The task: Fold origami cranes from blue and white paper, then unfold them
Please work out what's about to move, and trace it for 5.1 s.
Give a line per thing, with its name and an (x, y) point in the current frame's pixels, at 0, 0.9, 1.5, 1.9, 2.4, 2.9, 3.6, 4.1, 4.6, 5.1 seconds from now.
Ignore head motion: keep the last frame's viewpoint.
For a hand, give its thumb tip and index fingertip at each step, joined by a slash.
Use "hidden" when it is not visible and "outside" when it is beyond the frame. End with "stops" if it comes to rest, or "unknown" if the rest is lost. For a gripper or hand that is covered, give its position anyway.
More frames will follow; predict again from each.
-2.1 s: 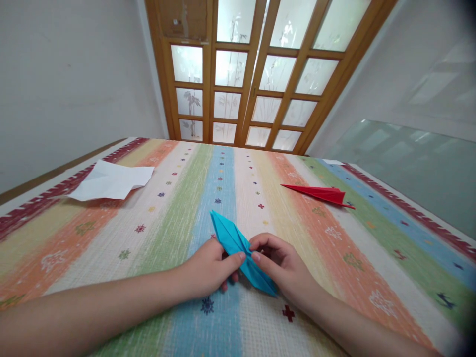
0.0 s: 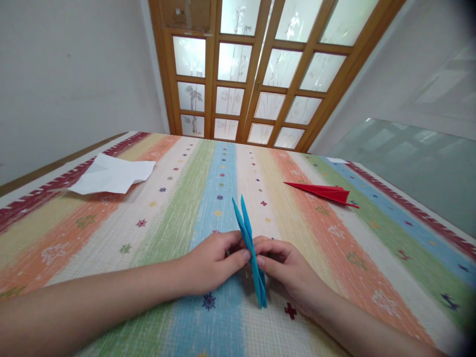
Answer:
left hand: (253, 255)/(248, 263) (253, 250)/(235, 239) (257, 260)/(238, 229) (248, 244)/(243, 223) (237, 250)/(243, 256) (248, 256)/(242, 260) (247, 253)/(245, 251) (249, 248)/(240, 245) (245, 247)/(240, 241) (247, 251)/(241, 246)
right hand: (253, 260)/(249, 257) (254, 257)/(251, 250) (255, 263)/(247, 247) (255, 259)/(248, 246) (255, 252)/(250, 242) (255, 261)/(251, 240) (253, 262)/(263, 249) (258, 255)/(262, 256) (258, 251)/(258, 244) (258, 255)/(260, 260)

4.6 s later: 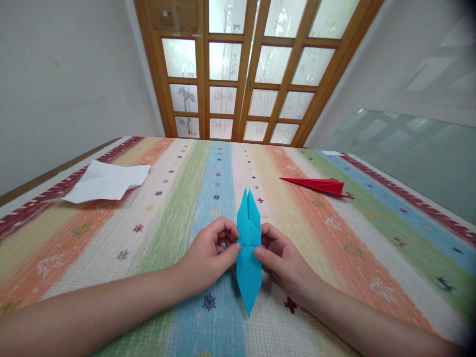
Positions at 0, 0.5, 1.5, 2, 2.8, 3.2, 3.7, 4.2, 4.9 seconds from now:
blue folded origami paper: (249, 252) (250, 254) (247, 250) (246, 262) (254, 275) (254, 283) (256, 284) (254, 292) (261, 296)
left hand: (241, 246)/(237, 240) (244, 249)/(238, 245) (247, 242)/(237, 240) (246, 245)/(233, 258) (244, 241)/(238, 239) (242, 236)/(233, 237) (242, 236)/(234, 235) (241, 235)/(236, 237) (245, 238)/(239, 229)
right hand: (254, 249)/(255, 242) (254, 252)/(258, 257) (248, 244)/(252, 252) (244, 249)/(240, 252) (243, 254)/(241, 260) (238, 264)/(241, 269) (241, 248)/(244, 261) (237, 259)/(239, 267) (240, 249)/(248, 262)

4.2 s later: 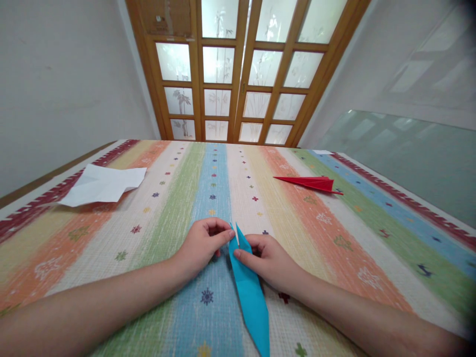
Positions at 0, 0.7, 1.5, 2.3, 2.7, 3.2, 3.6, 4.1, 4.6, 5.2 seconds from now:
blue folded origami paper: (249, 284) (255, 287) (257, 289) (260, 293) (256, 282) (248, 272) (240, 253) (242, 241) (239, 224) (232, 219)
left hand: (236, 231)/(231, 234) (239, 234)/(234, 226) (236, 228)/(234, 236) (241, 236)/(234, 245) (223, 211)/(223, 221) (244, 244)/(237, 221) (236, 232)/(224, 220) (240, 232)/(225, 228) (234, 218)/(234, 214) (232, 213)/(231, 208)
right hand: (232, 254)/(235, 262) (235, 244)/(243, 256) (236, 249)/(251, 260) (234, 251)/(245, 264) (238, 241)/(247, 256) (244, 227)/(242, 240) (241, 236)/(245, 206) (243, 225)/(242, 205) (241, 210)/(239, 211) (241, 212)/(234, 209)

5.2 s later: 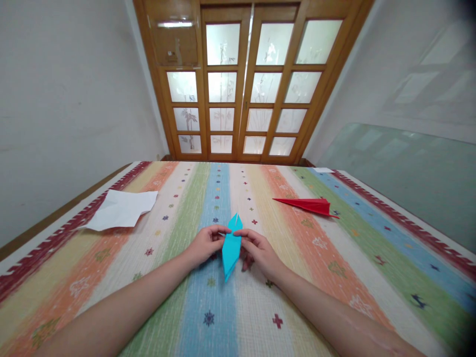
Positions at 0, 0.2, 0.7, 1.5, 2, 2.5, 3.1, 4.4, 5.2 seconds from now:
blue folded origami paper: (232, 245) (231, 247) (231, 252) (233, 250) (235, 253) (236, 258) (234, 250) (236, 239) (236, 243)
left hand: (231, 240)/(231, 233) (230, 238)/(229, 236) (231, 242)/(225, 247) (232, 239)/(226, 234) (233, 240)/(228, 236) (233, 239)/(226, 245) (232, 238)/(227, 239) (228, 240)/(229, 238) (228, 247)/(233, 245)
right hand: (239, 239)/(234, 234) (236, 244)/(233, 235) (235, 243)/(236, 245) (236, 240)/(238, 237) (237, 237)/(237, 247) (236, 238)/(239, 251) (235, 238)/(240, 247) (239, 242)/(237, 242) (241, 250)/(236, 246)

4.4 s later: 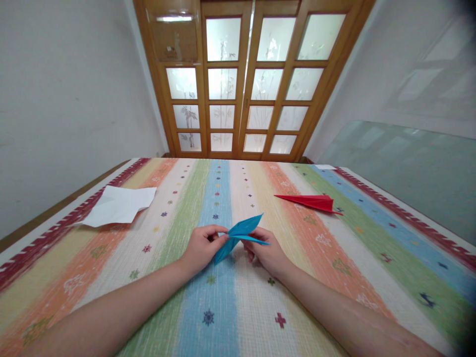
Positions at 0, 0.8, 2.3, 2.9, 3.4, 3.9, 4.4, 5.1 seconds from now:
blue folded origami paper: (237, 236) (237, 240) (234, 226) (237, 226) (235, 227) (235, 229) (233, 234) (236, 229)
left hand: (229, 237)/(229, 235) (229, 244)/(234, 242) (232, 230)/(223, 232) (230, 231)/(233, 235) (233, 234)/(230, 232) (233, 235)/(230, 230) (229, 232)/(224, 226) (233, 237)/(223, 227)
right hand: (240, 239)/(238, 239) (242, 247)/(237, 243) (237, 247)/(240, 237) (238, 244)/(231, 241) (242, 242)/(246, 241) (236, 238)/(247, 237) (234, 244)/(245, 241) (234, 244)/(247, 235)

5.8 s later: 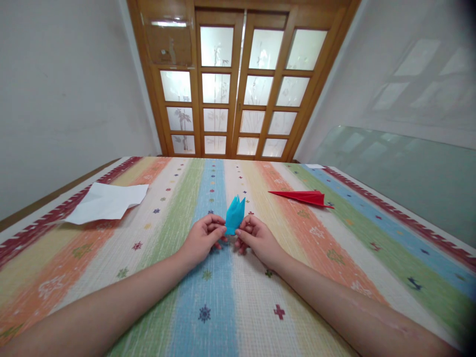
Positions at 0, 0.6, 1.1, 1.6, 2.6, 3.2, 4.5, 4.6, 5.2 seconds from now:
blue folded origami paper: (235, 215) (238, 217) (239, 222) (242, 224) (231, 218) (232, 231) stops
left hand: (229, 227)/(225, 225) (231, 235)/(232, 229) (228, 234)/(233, 233) (230, 238)/(234, 234) (227, 231)/(228, 223) (223, 238)/(234, 238) (227, 232)/(225, 232) (228, 233)/(229, 231) (231, 231)/(232, 224)
right hand: (235, 230)/(242, 229) (233, 235)/(235, 236) (231, 240)/(229, 232) (232, 240)/(228, 234) (233, 236)/(242, 229) (236, 230)/(242, 232) (230, 242)/(234, 236) (231, 241)/(232, 235) (238, 235)/(245, 235)

